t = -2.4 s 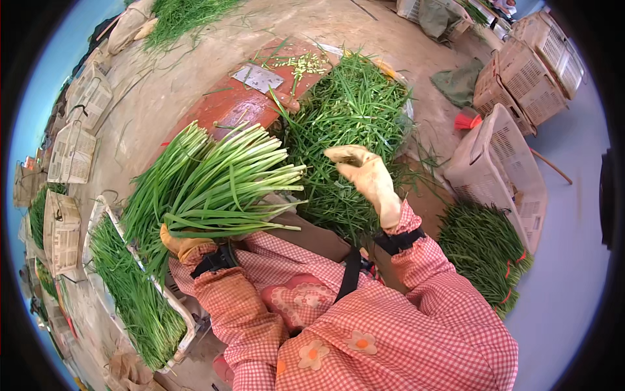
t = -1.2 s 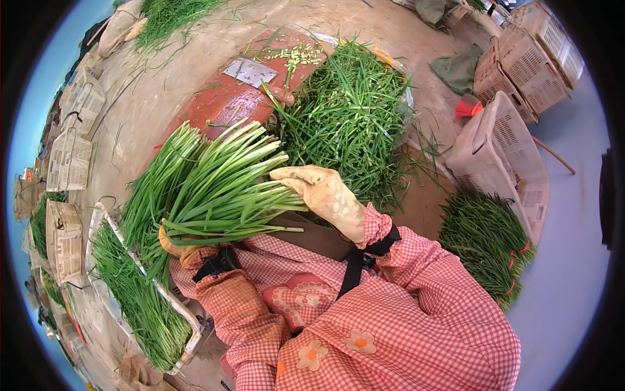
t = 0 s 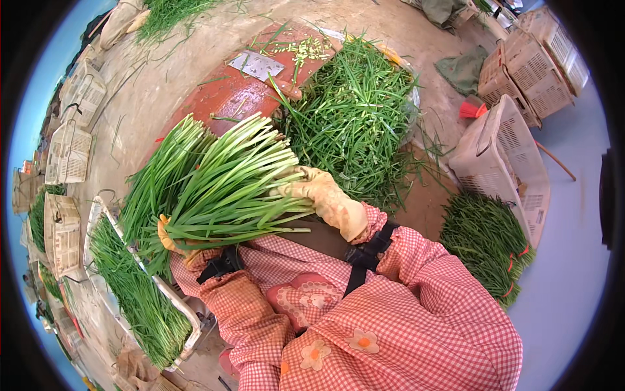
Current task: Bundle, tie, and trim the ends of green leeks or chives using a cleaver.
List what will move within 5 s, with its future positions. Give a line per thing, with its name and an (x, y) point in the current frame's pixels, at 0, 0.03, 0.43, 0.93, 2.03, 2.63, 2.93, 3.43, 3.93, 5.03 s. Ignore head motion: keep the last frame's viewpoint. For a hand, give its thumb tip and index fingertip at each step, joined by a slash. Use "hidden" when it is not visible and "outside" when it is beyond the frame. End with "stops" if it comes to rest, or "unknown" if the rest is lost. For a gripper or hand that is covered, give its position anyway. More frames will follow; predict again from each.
loose bunch of green chives: (225, 192) (225, 191) (226, 197) (227, 199) (231, 209) (228, 213) stops
left hand: (166, 216)/(181, 204) (165, 217)/(181, 204) (169, 229)/(173, 217) (162, 216)/(176, 214) (166, 231)/(165, 239) (162, 234)/(164, 240) (155, 223)/(162, 235) (160, 228)/(163, 238) (161, 231)/(163, 240) (166, 241)/(165, 247)
right hand: (284, 187)/(279, 175) (285, 187)/(280, 175) (338, 154)/(331, 148) (325, 171)/(321, 165) (332, 157)/(322, 148) (257, 186)/(255, 180) (262, 190)/(263, 182) (333, 143)/(331, 141) (278, 142)/(271, 142) (265, 196)/(267, 146)

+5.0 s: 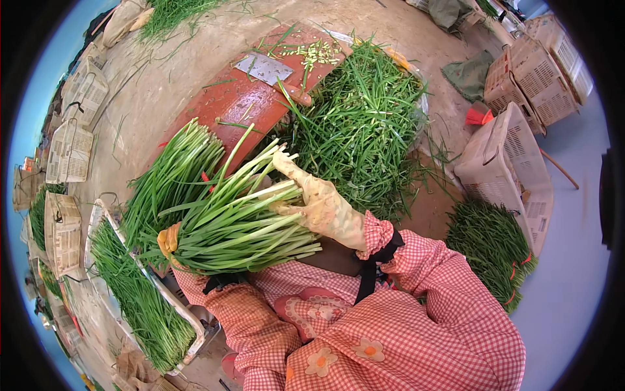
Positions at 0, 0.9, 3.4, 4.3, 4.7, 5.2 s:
left hand: (170, 250)/(169, 255) (174, 260)/(166, 252) (160, 241)/(164, 257) (171, 263)/(166, 261) (166, 261)/(164, 261) (160, 240)/(162, 252)
right hand: (275, 209)/(277, 156) (298, 211)/(293, 184) (305, 201)/(281, 194) (331, 190)/(316, 182) (315, 235)/(299, 237) (308, 207)/(295, 196)

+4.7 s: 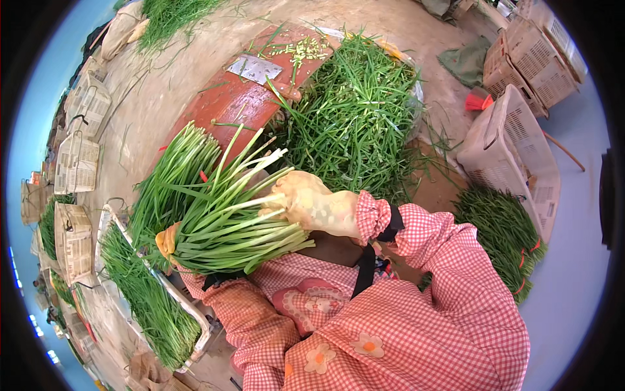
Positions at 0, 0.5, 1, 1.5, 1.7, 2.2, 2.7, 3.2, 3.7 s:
loose bunch of green chives: (229, 225) (229, 220) (193, 212) (213, 194) (210, 195) (205, 198) (216, 205) (223, 209) (226, 203)
left hand: (169, 257)/(168, 258) (164, 238)/(166, 249) (85, 227)/(95, 237) (149, 227)/(157, 212) (150, 226)/(159, 212) (137, 216)/(139, 203) (155, 227)/(153, 219) (158, 228)/(169, 213) (164, 225)/(168, 215)
right hand: (309, 225)/(292, 228) (297, 197)/(287, 188) (276, 144)/(273, 160) (325, 150)/(318, 139) (291, 230)/(287, 207) (275, 183)/(274, 191) (285, 180)/(286, 188) (342, 158)/(333, 147) (290, 215)/(277, 200)

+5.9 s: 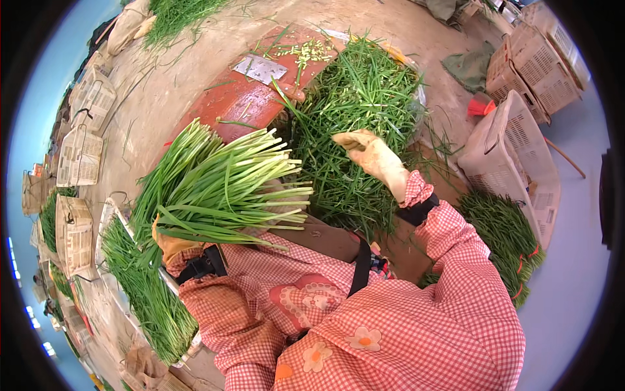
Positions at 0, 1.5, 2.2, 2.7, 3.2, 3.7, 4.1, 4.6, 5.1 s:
loose bunch of green chives: (223, 194) (227, 191) (208, 182) (146, 213) (157, 227) (166, 239) (175, 278) (175, 291) (165, 277)
left hand: (182, 214)/(177, 203) (162, 206)/(177, 194) (125, 181)/(139, 182) (50, 203)/(72, 216) (78, 169)/(96, 191) (86, 179)/(103, 200) (92, 209)/(109, 227) (103, 253)/(120, 267) (86, 253)/(105, 265)
right hand: (348, 148)/(340, 142) (312, 174)/(304, 153) (348, 158)/(339, 148) (263, 231)/(243, 210) (288, 171)/(273, 144) (331, 61)/(321, 37) (220, 223)/(195, 212) (263, 317)/(225, 263) (244, 309)/(203, 253)

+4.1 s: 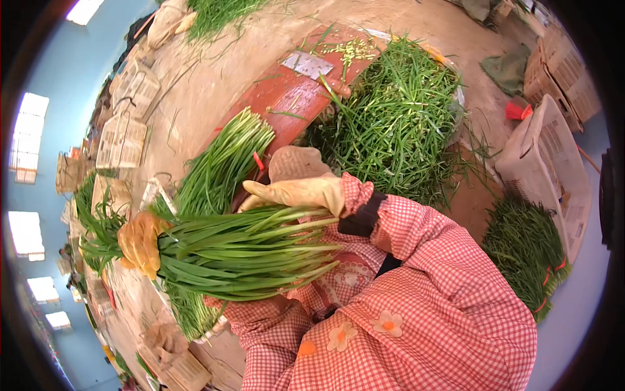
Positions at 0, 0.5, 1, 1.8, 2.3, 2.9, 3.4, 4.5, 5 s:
loose bunch of green chives: (217, 254) (216, 267) (207, 253) (208, 203) (213, 200) (348, 19) (273, 26) (202, 99) (225, 100)
left hand: (141, 187)/(157, 204) (147, 230)/(162, 243) (130, 228)/(148, 240) (126, 194)/(143, 192) (141, 198)/(156, 196) (125, 144)/(134, 116) (360, 99)/(351, 60) (256, 101)/(259, 87) (248, 102)/(255, 84)
right hand: (265, 206)/(241, 197) (297, 295)/(266, 244) (280, 288)/(246, 234) (293, 252)/(273, 231) (301, 252)/(283, 234) (446, 14)/(427, 3) (379, 70)/(382, 22) (323, 133)/(295, 99) (329, 131)/(329, 126)

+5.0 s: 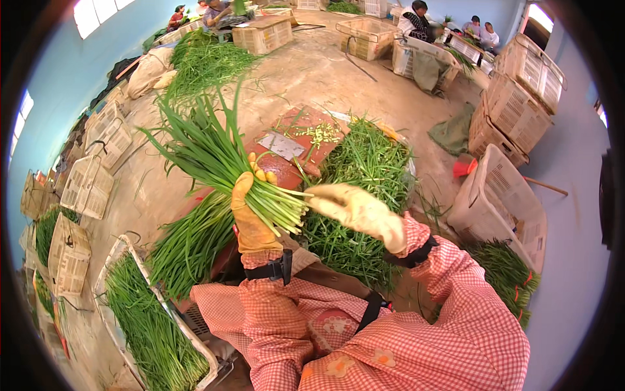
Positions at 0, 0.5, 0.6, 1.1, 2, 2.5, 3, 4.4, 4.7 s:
loose bunch of green chives: (227, 168) (248, 140) (257, 128) (251, 95) (194, 159) (196, 180) (207, 193) (211, 202) (220, 203)
left hand: (249, 173)/(253, 158) (280, 173)/(271, 159) (297, 175)/(285, 157) (277, 152)/(266, 130) (232, 166)/(231, 154) (214, 176)/(219, 157) (206, 186)/(210, 167) (212, 193)/(214, 178) (218, 194)/(224, 181)
right hand: (318, 203)/(314, 200) (293, 182)/(289, 155) (290, 153)/(280, 139) (252, 109)/(250, 99) (199, 135)/(193, 132) (251, 177)/(235, 170) (307, 202)/(290, 172) (340, 195)/(323, 186) (309, 207)/(286, 203)

